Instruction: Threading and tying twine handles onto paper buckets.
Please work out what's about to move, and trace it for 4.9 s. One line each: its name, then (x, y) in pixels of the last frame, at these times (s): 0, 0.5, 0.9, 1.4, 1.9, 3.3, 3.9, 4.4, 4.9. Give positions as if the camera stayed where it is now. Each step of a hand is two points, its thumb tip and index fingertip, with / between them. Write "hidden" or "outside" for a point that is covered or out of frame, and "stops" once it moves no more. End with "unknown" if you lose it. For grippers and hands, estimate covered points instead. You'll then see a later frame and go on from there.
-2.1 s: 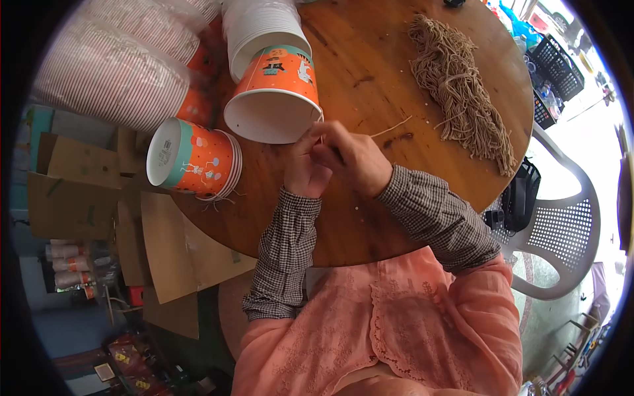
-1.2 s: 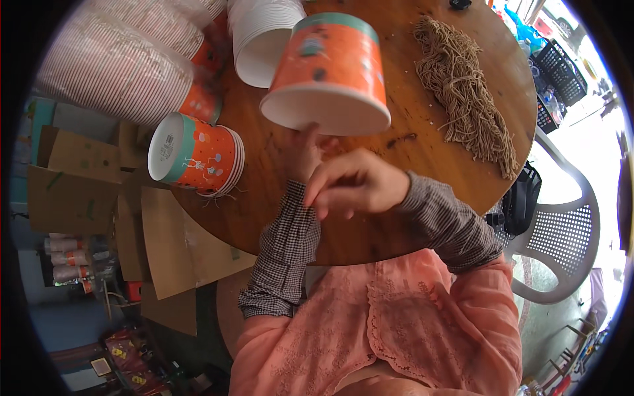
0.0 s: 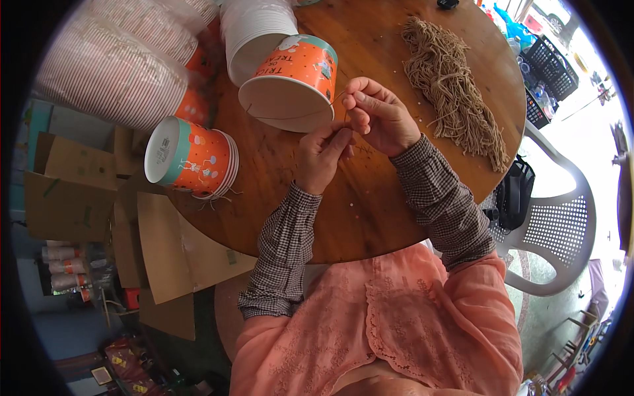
piece of twine: (307, 117) (303, 124) (294, 124) (294, 125) (322, 122) (329, 123) (327, 108) stops
left hand: (347, 128)/(355, 121) (342, 132)/(343, 131) (325, 123)/(329, 129) (300, 115)/(329, 135) (321, 119)/(328, 129) (328, 124)/(324, 123) (335, 112)/(322, 99) (321, 117)/(310, 106) (327, 119)/(315, 106)
right hand: (364, 92)/(353, 87) (346, 105)/(340, 106) (340, 119)/(339, 119) (340, 119)/(338, 117) (338, 122)/(339, 120) (339, 122)/(342, 120) (346, 97)/(343, 98) (334, 106)/(333, 107) (331, 110)/(331, 107)

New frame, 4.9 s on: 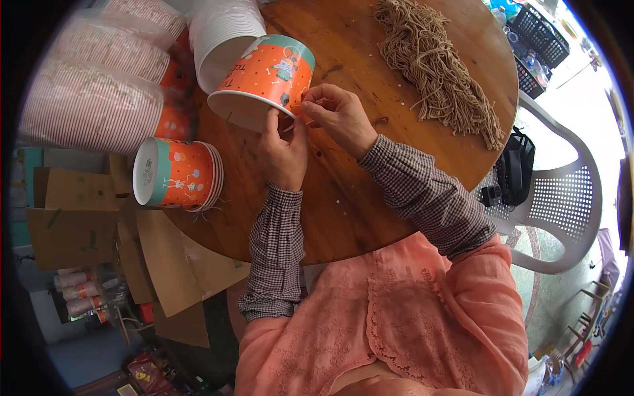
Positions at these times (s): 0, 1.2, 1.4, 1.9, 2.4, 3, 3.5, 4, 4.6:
orange printed paper bucket: (263, 81) (246, 100) (246, 93) (252, 86) (238, 94) (250, 88) (253, 83) (254, 82) (309, 87)
piece of twine: (298, 107) (296, 108) (297, 106) (293, 101) (287, 102) (291, 99) (286, 105) (282, 108) (283, 141)
left hand: (302, 115)/(289, 105) (297, 115)/(295, 112) (296, 111)/(294, 107) (296, 112)/(291, 103) (286, 108)/(283, 103) (292, 111)/(290, 102) (287, 114)/(279, 100) (287, 115)/(262, 96) (274, 140)/(273, 131)
right hand: (305, 106)/(306, 102) (306, 114)/(305, 107) (306, 116)/(303, 109) (309, 112)/(299, 102) (305, 118)/(299, 99) (307, 111)/(296, 92) (303, 124)/(290, 105) (300, 134)/(285, 106) (257, 119)/(248, 106)

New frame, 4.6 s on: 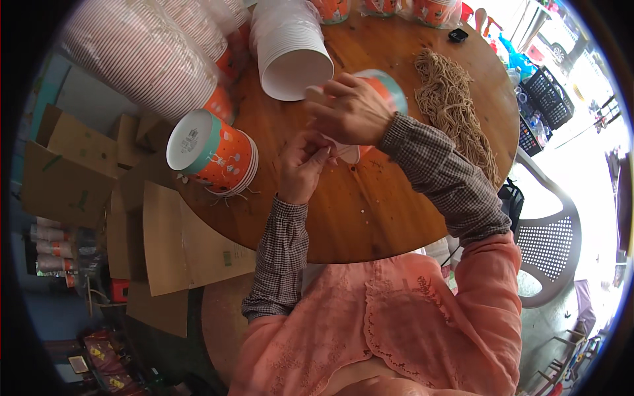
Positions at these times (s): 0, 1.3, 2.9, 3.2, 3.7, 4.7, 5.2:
orange printed paper bucket: (369, 111) (373, 121) (360, 131) (368, 133) (361, 134) stops
piece of twine: (334, 148) (382, 123) (355, 126) (371, 117) (369, 128) stops
left hand: (327, 146)/(327, 138) (348, 140)/(348, 128) (337, 157)/(346, 147) (338, 154)/(345, 151) (338, 152)/(339, 148) (337, 156)/(346, 157) (338, 154)/(344, 152)
right hand: (320, 124)/(318, 111) (372, 145)/(368, 140) (355, 164)/(350, 158) (355, 156)/(351, 144) (357, 161)/(362, 157) (357, 159)/(355, 153) (356, 160)/(357, 155)

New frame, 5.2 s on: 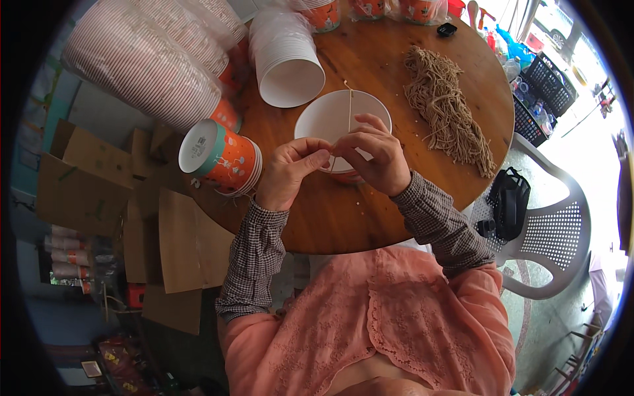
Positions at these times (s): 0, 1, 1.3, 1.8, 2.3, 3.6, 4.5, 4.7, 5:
orange printed paper bucket: (343, 131) (346, 131) (343, 131) (343, 132) (346, 138) (349, 123) (211, 152) stops
piece of twine: (349, 124) (354, 122) (353, 124) (345, 131) (353, 125) (363, 87) (240, 178) stops
left hand: (324, 149)/(331, 147) (335, 154)/(336, 149) (331, 163)/(329, 159) (335, 160)/(335, 157) (349, 149)/(348, 149) (377, 158)/(372, 145) (206, 192)/(210, 187) (214, 199)/(212, 195) (223, 185)/(212, 179)
right hand: (341, 153)/(341, 149) (349, 147)/(348, 143) (355, 143)/(352, 137) (355, 136)/(356, 131) (350, 135)/(350, 127) (374, 204)/(367, 186) (411, 191)/(406, 181) (414, 185)/(411, 177) (415, 184)/(412, 177)

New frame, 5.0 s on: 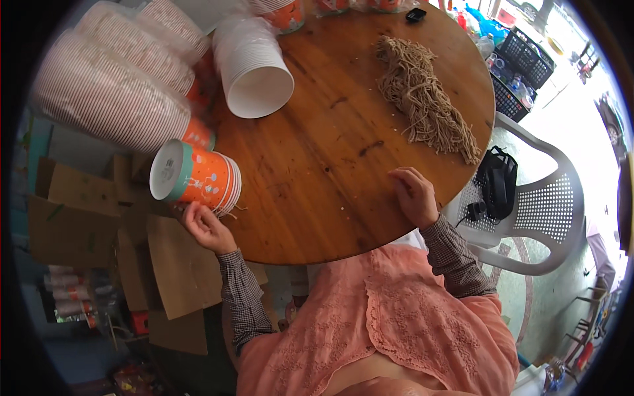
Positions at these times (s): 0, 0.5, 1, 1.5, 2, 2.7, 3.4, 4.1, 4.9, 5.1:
orange printed paper bucket: (260, 91) (260, 91) (260, 91) (257, 93) (270, 102) (283, 107) (277, 114) (269, 115) stops
left hand: (206, 205)/(195, 201) (244, 111)/(232, 112) (243, 108)/(235, 113) (240, 115)/(234, 120) (253, 132)/(246, 133) (261, 135)/(252, 136) (267, 140)/(277, 164) (293, 144)/(296, 147) (301, 133)/(302, 135) (301, 133)/(300, 134)
right hand: (401, 181)/(396, 174) (401, 180)/(397, 176) (315, 99)/(319, 93) (289, 86)/(296, 85) (317, 117)/(320, 109) (412, 125)/(412, 125) (303, 150)/(304, 146) (304, 148)/(307, 141) (315, 132)/(316, 129) (314, 135)/(314, 130)

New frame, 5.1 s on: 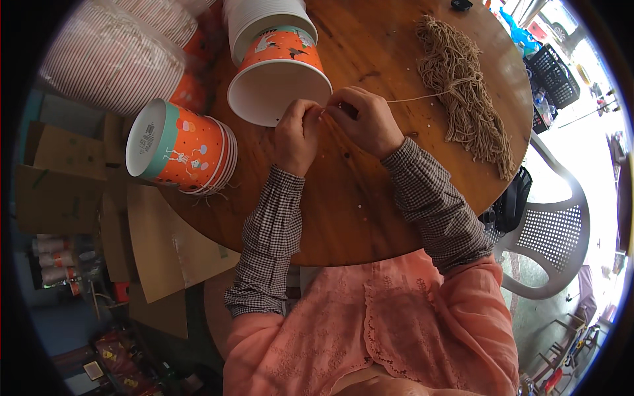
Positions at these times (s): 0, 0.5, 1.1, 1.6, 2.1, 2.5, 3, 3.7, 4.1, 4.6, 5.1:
orange printed paper bucket: (279, 77) (279, 77) (297, 72) (312, 71) (318, 66) (328, 64) (347, 67) (342, 62) (324, 61) stops
left hand: (319, 106)/(317, 107) (320, 99)/(312, 89) (316, 106)/(299, 91) (333, 112)/(316, 92) (338, 114)/(330, 98) (320, 104)/(322, 92) (321, 104)/(328, 96) (325, 104)/(328, 94) (334, 107)/(331, 97) (339, 110)/(335, 102) (342, 108)/(331, 99)
right hand: (336, 110)/(337, 104) (348, 88)/(349, 85) (333, 108)/(335, 104) (338, 105)/(343, 97) (352, 90)/(352, 87) (354, 89)/(354, 86) (342, 103)/(346, 97) (347, 99)/(348, 96) (364, 87)/(361, 85) (359, 108)/(362, 105) (357, 108)/(361, 105)

